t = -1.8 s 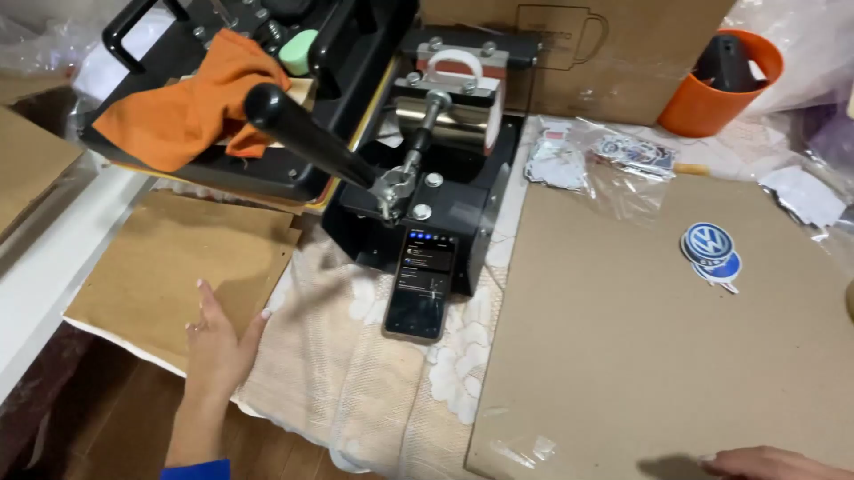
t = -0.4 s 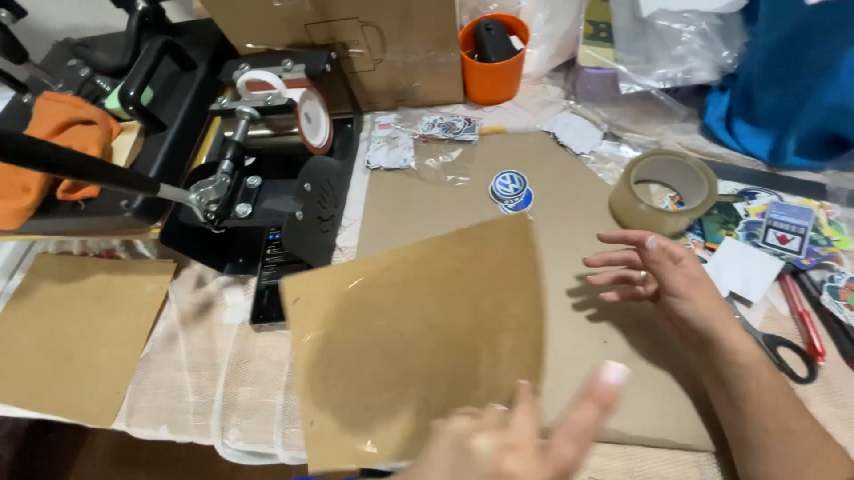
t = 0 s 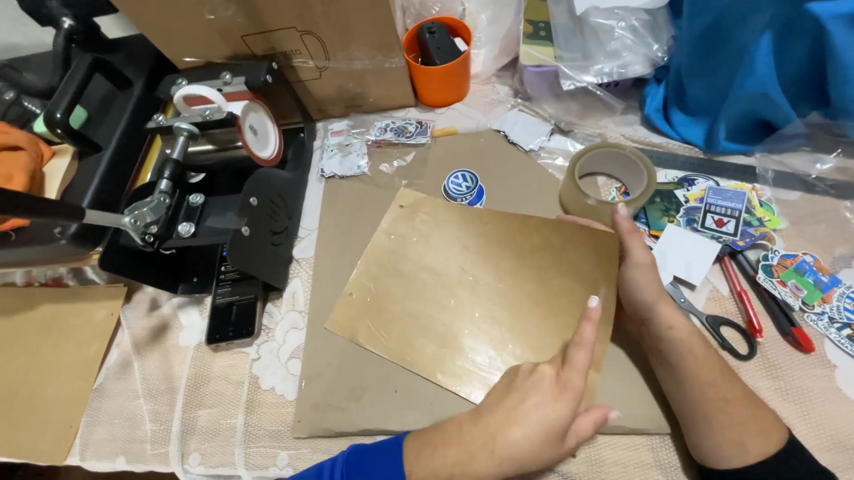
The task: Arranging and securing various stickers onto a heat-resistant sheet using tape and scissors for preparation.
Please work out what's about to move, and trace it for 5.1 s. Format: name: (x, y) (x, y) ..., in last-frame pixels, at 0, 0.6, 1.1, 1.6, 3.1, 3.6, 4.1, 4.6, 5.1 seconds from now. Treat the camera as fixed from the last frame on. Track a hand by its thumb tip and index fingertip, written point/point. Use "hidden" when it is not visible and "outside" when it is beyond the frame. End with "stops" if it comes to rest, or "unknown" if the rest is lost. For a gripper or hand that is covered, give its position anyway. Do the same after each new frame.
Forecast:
glossy brown heat-resistant sheet: (478, 293) (468, 331) (456, 316) (464, 323) stops
left hand: (613, 416)/(591, 301) (386, 404)/(372, 327) (410, 406)/(382, 334) (387, 405)/(359, 332) (377, 335)/(329, 234) (377, 334)/(330, 233) (374, 333)/(325, 232) (369, 335)/(328, 238) (370, 334)/(328, 240)
right hand: (620, 203)/(559, 220) (550, 255)/(554, 228) (429, 364)/(423, 307) (545, 338)/(549, 270) (361, 324)/(358, 286) (403, 328)/(404, 285) (412, 317)/(422, 291) (391, 304)/(403, 257) (443, 300)/(459, 249)

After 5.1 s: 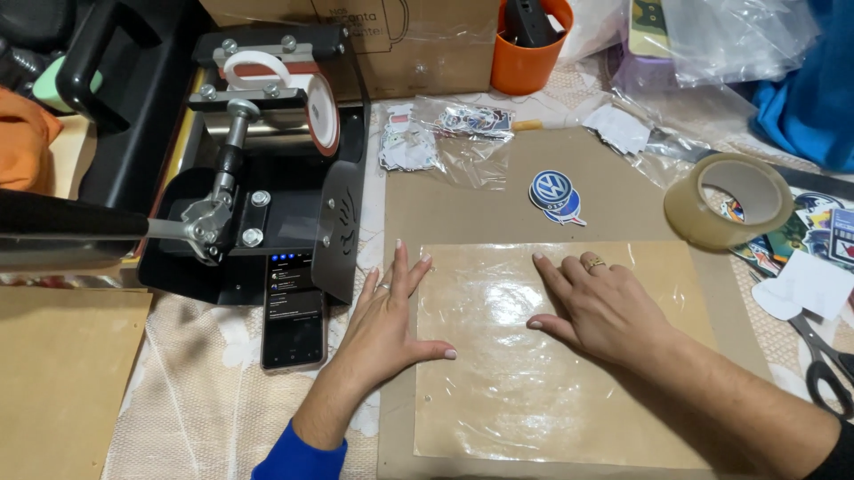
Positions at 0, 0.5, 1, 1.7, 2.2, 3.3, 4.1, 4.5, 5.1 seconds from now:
small strip of clear tape: hidden hidden hidden (571, 294) (564, 299) (559, 238) (561, 240) (559, 238) (573, 227)
small strip of clear tape: hidden hidden hidden hidden hidden hidden hidden (272, 209) (542, 305)
left hand: (458, 361)/(402, 248) (454, 353)/(403, 240) (456, 340)/(423, 247) (564, 349)/(572, 293) (556, 346)/(556, 285) (313, 230)/(317, 234) (322, 229)/(317, 222) (319, 224)/(316, 224) (589, 356)/(552, 327)
right hand: (531, 320)/(542, 260) (557, 379)/(537, 308) (606, 311)/(605, 250) (569, 304)/(563, 288) (570, 304)/(569, 302) (579, 281)/(571, 247) (573, 278)/(570, 244) (572, 280)/(570, 241) (599, 298)/(580, 236)

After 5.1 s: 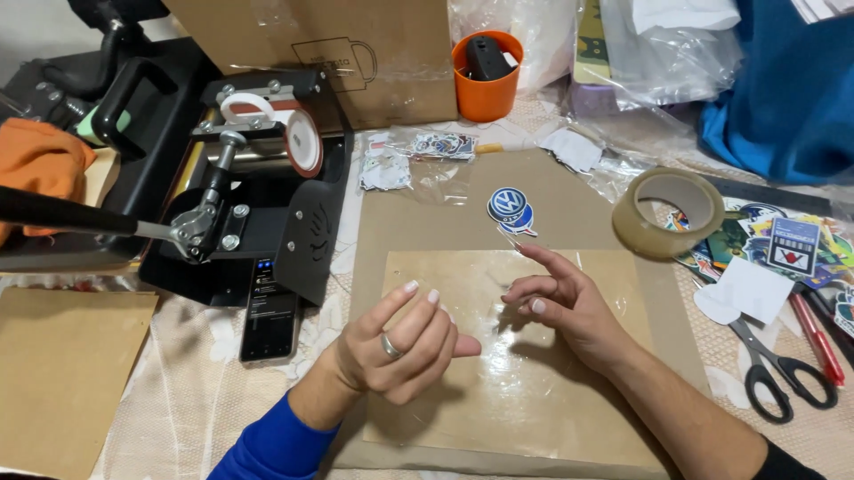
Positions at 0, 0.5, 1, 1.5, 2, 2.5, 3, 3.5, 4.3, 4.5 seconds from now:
small stack of round logo stickers: (508, 208) (508, 208) (508, 208) (508, 208) (508, 208) (508, 208) (507, 217) (499, 339) (491, 355) (491, 355)
small strip of clear tape: (508, 240) (511, 237) (518, 240) (533, 231) (530, 233) hidden hidden hidden hidden hidden
small strip of clear tape: (443, 301) (470, 296) (452, 287) (506, 290) (500, 289) (451, 294) (414, 285) (435, 301) (451, 323) (456, 328)
left hand: (482, 346)/(453, 321) (500, 338)/(477, 316) (466, 308)/(454, 304) (505, 303)/(493, 282) (494, 296)/(491, 292) (446, 299)/(446, 291) (412, 296)/(412, 277) (431, 304)/(426, 301) (446, 329)/(446, 325) (448, 332)/(448, 327)
right hand: (528, 304)/(520, 249) (521, 312)/(520, 248) (515, 306)/(526, 247) (535, 298)/(544, 237) (529, 296)/(539, 239) (525, 271)/(553, 206) (499, 226)/(529, 176) (519, 359)/(519, 270) (783, 415)/(839, 359) (767, 401)/(813, 327)

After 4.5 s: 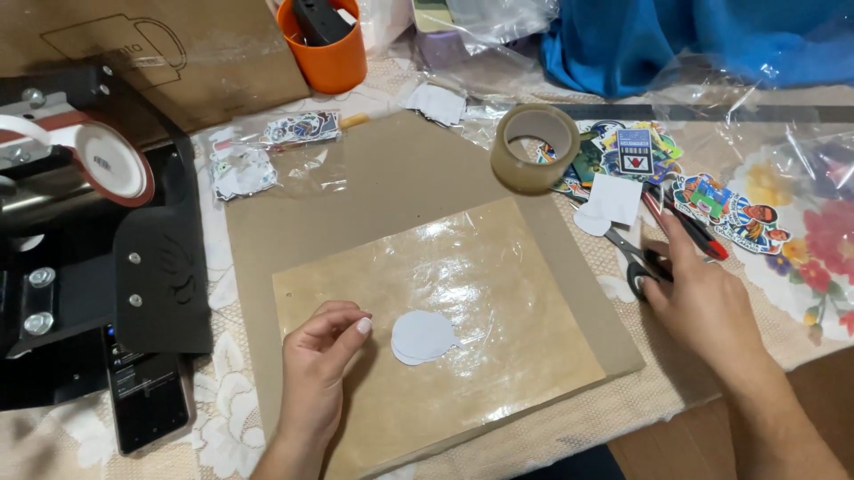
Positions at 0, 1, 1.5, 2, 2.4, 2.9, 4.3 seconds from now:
black-handled scissors: (635, 257) (524, 398) (502, 409) (507, 407) (504, 406) (497, 408) (519, 375)
small strip of clear tape: (375, 317) (431, 350) (432, 364) (437, 366) (383, 373) (407, 361) hidden
left hand: (368, 325)/(367, 320) (411, 356)/(422, 347) (421, 368)/(431, 364) (426, 370)/(435, 364) (382, 379)/(304, 305) (407, 359)/(371, 270) (426, 336)/(376, 256)
right hand: (648, 285)/(666, 214) (548, 432)/(545, 345) (520, 430)/(522, 361) (530, 421)/(526, 358) (517, 442)/(524, 349) (515, 450)/(514, 352) (553, 407)/(512, 313)

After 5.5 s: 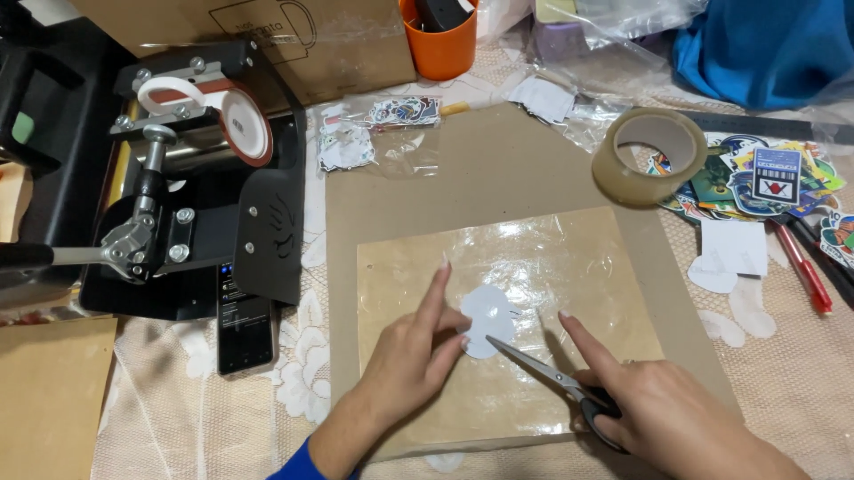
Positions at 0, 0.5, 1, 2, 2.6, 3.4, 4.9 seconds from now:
black-handled scissors: (571, 385) (564, 378) (548, 349) (589, 388) (553, 429) (539, 419) (563, 338)
round blue sticker with pointed tab and white back: (491, 304) (488, 266) stops
small strip of clear tape: hidden (455, 329) (501, 372) (478, 351) (508, 366) (473, 349) (473, 315)
left hand: (469, 341)/(442, 263) (448, 339)/(450, 324) (487, 382)/(495, 368) (464, 355)/(469, 349) (495, 368)/(500, 365) (480, 360)/(457, 260) (469, 316)/(454, 235)
right hand: (600, 423)/(564, 314) (549, 433)/(579, 311) (514, 376)/(559, 288) (543, 420)/(621, 326) (551, 456)/(578, 378) (510, 457)/(577, 358) (596, 368)/(537, 272)

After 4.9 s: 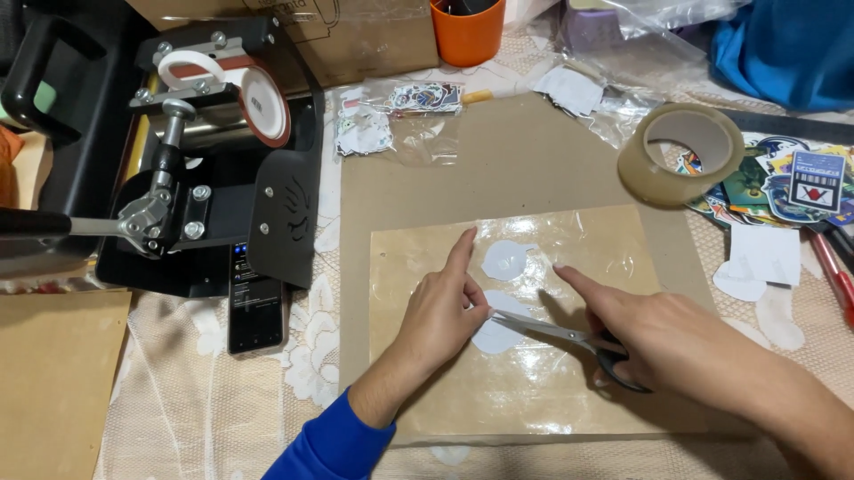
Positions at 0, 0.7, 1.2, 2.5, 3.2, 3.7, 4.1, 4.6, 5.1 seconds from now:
black-handled scissors: (582, 339) (599, 296) (601, 286) (608, 298) (611, 303) (590, 310) (579, 312) (586, 298) (583, 304)
round white-backed sticker: hidden (495, 317) (500, 319) (488, 267) stops
small strip of clear tape: (490, 311) hidden hidden (463, 264) (569, 332) (518, 313) (525, 318) (496, 320) (498, 320)
left hand: (485, 311)/(474, 228) (496, 355)/(483, 244) (486, 338)/(496, 277) (458, 272)/(463, 270) (555, 341)/(563, 330) (518, 320)/(516, 300) (524, 319)/(522, 320) (497, 322)/(490, 330) (498, 322)/(486, 327)
right hand: (616, 372)/(558, 270) (623, 328)/(576, 233) (602, 333)/(575, 229) (602, 350)/(591, 223) (586, 327)/(615, 240) (568, 335)/(588, 259) (560, 335)/(574, 267) (566, 322)/(583, 254) (565, 323)/(580, 258)

